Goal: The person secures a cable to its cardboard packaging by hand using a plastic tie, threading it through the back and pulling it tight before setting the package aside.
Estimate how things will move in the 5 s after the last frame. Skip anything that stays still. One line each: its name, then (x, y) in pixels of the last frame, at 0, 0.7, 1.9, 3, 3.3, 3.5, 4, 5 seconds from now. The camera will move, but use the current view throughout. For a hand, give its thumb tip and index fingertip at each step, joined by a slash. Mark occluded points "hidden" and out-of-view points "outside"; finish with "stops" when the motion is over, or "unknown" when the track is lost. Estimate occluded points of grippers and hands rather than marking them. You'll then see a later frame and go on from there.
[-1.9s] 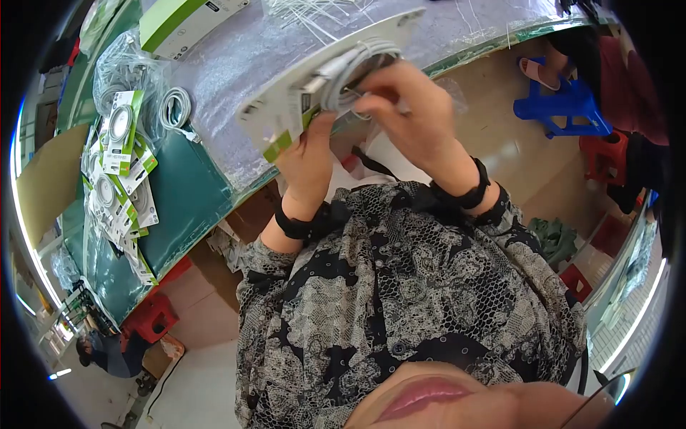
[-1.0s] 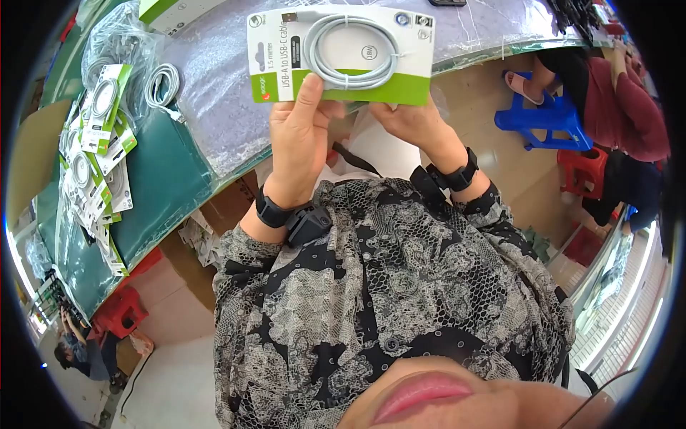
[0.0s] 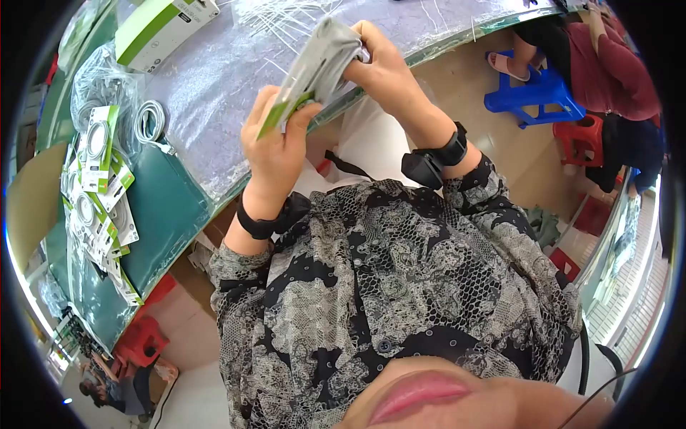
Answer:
green and white packaging card with coiled cable: (316, 70) (241, 85) (224, 49) (239, 43) (252, 47) (261, 49) (259, 58) (251, 62)
white plastic tie: hidden hidden hidden (258, 64) (270, 62) (281, 65) (292, 75) hidden
left hand: (303, 103)/(299, 92) (272, 107)/(267, 94) (224, 76)/(240, 68) (240, 67)/(251, 59) (242, 68)/(268, 43) (251, 65)/(269, 44) (263, 75)/(270, 56) (288, 86)/(273, 56)
right hand: (335, 61)/(336, 45) (288, 94)/(285, 74) (293, 18)/(298, 15) (276, 56)/(276, 54) (298, 54)/(294, 41) (311, 60)/(309, 44) (319, 64)/(313, 48) (303, 75)/(292, 16)

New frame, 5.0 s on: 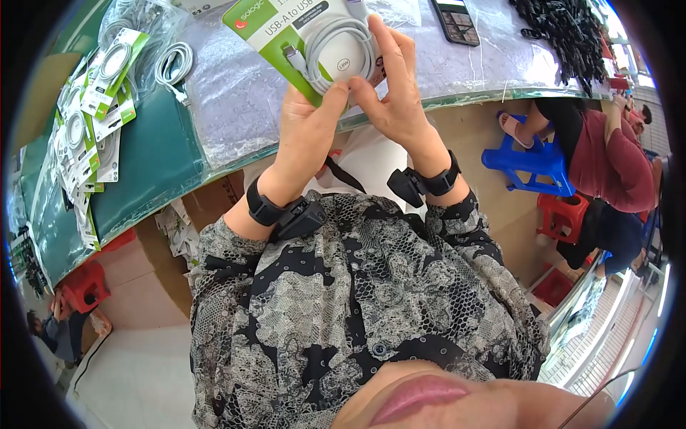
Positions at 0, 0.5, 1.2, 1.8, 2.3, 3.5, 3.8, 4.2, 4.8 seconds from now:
green and white packaging card with coiled cable: (316, 45) (314, 39) (407, 143) (418, 165) (413, 116) (307, 30) (301, 36) (320, 35) (312, 31)
white plastic tie: hidden hidden (315, 86) (338, 136) (320, 53) (351, 63) (334, 75) (352, 72) (362, 71)
left hand: (342, 83)/(338, 49) (334, 71)/(333, 45) (361, 98)/(364, 67) (381, 114)/(403, 88) (364, 97)/(374, 63) (325, 67)/(327, 45) (321, 71)/(322, 48) (337, 77)/(334, 52) (332, 73)/(328, 49)
right hand: (356, 78)/(376, 22) (364, 69)/(386, 28) (362, 101)/(372, 77) (361, 101)/(380, 66) (398, 114)/(405, 107) (357, 73)/(357, 56) (349, 82)/(346, 68) (359, 75)/(358, 64) (368, 82)/(366, 75)

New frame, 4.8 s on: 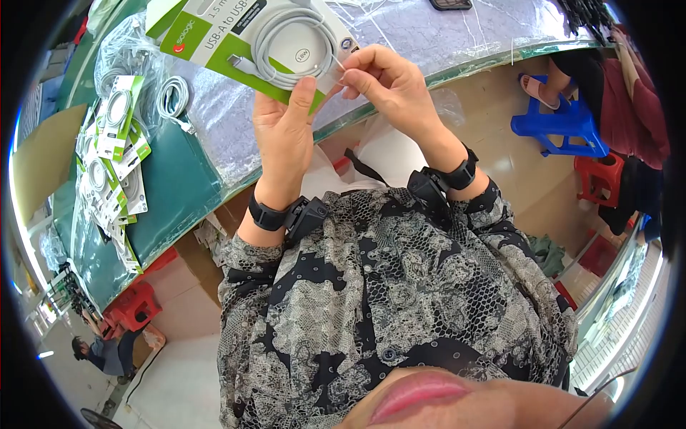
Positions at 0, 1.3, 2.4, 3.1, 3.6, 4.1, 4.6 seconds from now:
green and white packaging card with coiled cable: (273, 43) (280, 36) (283, 34) (297, 41) (272, 51) (302, 62) (303, 55)
white plastic tie: (339, 66) (331, 71) (329, 73) (330, 70) (318, 105) (330, 114) (329, 87)
left hand: (305, 79)/(296, 55) (309, 78)/(300, 59) (315, 79)/(303, 63) (322, 89)/(306, 69) (292, 93)/(285, 63) (310, 99)/(312, 66) (311, 88)/(305, 63)
right hand: (348, 76)/(345, 70) (351, 75)/(345, 69) (347, 72)/(345, 69) (346, 69)/(345, 64) (373, 59)/(368, 37) (344, 86)/(337, 53) (353, 79)/(345, 57)

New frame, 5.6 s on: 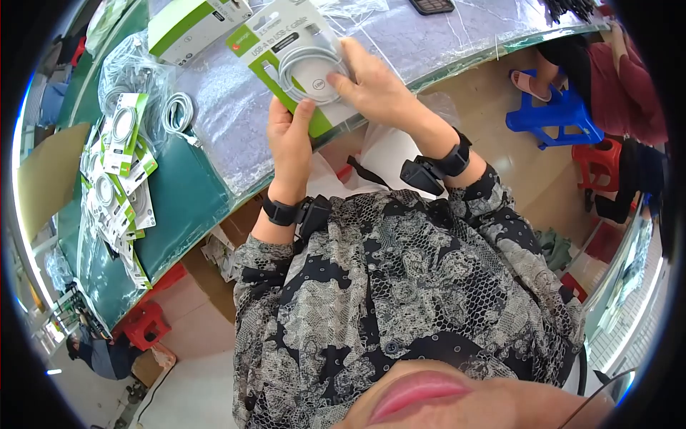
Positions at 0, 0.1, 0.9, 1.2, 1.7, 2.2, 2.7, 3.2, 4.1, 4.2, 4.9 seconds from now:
green and white packaging card with coiled cable: (300, 66) (299, 68) (298, 69) (297, 69) (308, 58) (315, 66) (304, 58) (291, 61) (295, 69) (281, 82) (124, 131)
coiled white USB cable: (178, 114) (178, 114) (178, 114) (178, 114) (178, 114) (178, 114) (178, 114) (178, 114) (178, 114) (178, 114) (195, 94)
left hand: (315, 99)/(305, 83) (303, 98)/(302, 83) (314, 84)/(325, 76) (307, 85)/(318, 78) (206, 84)/(192, 71) (324, 88)/(316, 70) (302, 80)/(298, 64) (282, 78)/(283, 61) (270, 94)/(268, 76) (249, 101)/(257, 87) (197, 124)/(193, 110)
right hand: (332, 74)/(332, 53) (332, 74)/(328, 53) (326, 85)/(311, 59) (320, 89)/(303, 62) (339, 67)/(334, 35) (314, 56)/(309, 46) (340, 44)/(342, 4) (326, 50)/(315, 41) (304, 98)/(294, 83) (295, 99)/(287, 86) (282, 105)/(275, 103)

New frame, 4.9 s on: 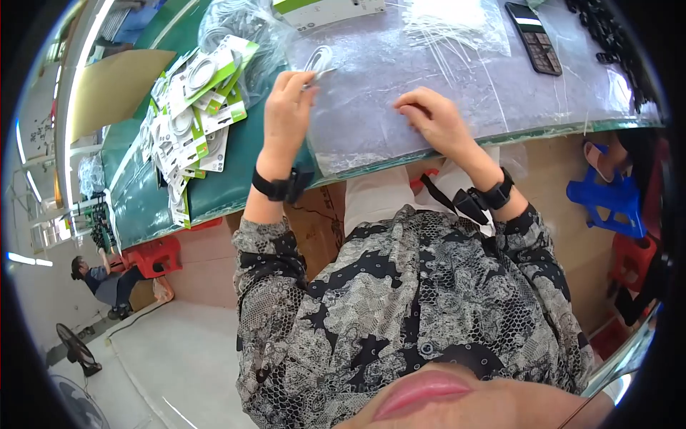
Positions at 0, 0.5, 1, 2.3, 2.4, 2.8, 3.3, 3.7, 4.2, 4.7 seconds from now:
coiled white USB cable: (317, 64) (417, 70) (425, 84) (430, 161) (429, 166) (437, 125) (435, 122) (438, 118) (436, 121) (442, 139)
left hand: (314, 93)/(314, 79) (406, 106)/(414, 102) (370, 85)/(399, 83) (408, 149)/(420, 153) (408, 150)/(422, 155) (412, 126)/(433, 131) (393, 122)/(404, 122) (382, 125)/(383, 114) (421, 136)/(421, 129) (426, 138)/(425, 136)
right hand: (403, 109)/(398, 105) (460, 85)/(435, 85) (474, 101)/(445, 100) (466, 150)/(451, 167) (466, 155)/(451, 170) (480, 124)/(457, 134) (477, 123)/(456, 131) (468, 127)/(454, 132) (463, 138)/(449, 139) (468, 149)/(451, 154)

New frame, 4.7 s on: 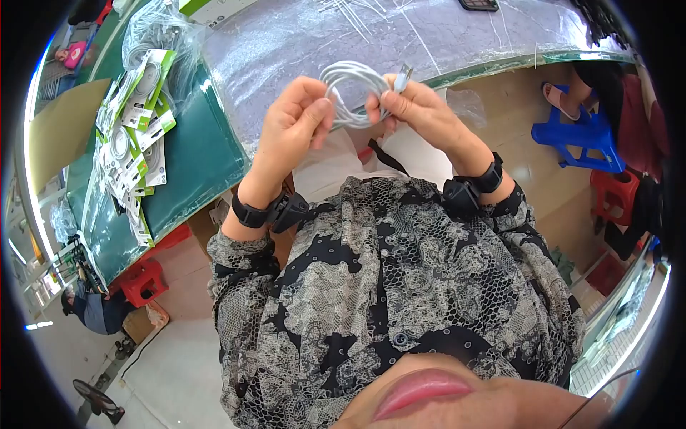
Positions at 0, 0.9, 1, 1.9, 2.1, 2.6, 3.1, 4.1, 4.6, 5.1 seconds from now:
coiled white USB cable: (353, 94) (348, 73) (348, 75) (348, 74) (358, 52) (353, 62) (353, 66) (348, 79) (327, 63) (325, 60)
left hand: (331, 97)/(332, 96) (327, 83)/(322, 69) (326, 83)/(318, 67) (288, 86)/(326, 52) (292, 85)/(337, 52) (326, 84)/(335, 62) (327, 87)/(338, 66) (325, 82)/(346, 77) (316, 73)/(334, 73) (296, 63)/(317, 55)
right hand: (383, 98)/(368, 109) (382, 87)/(366, 94) (381, 85)/(366, 93) (390, 65)/(368, 74) (401, 54)/(374, 58) (395, 67)/(370, 60) (399, 61)/(367, 61) (372, 74)/(353, 67) (345, 45)/(329, 32) (337, 39)/(327, 33)

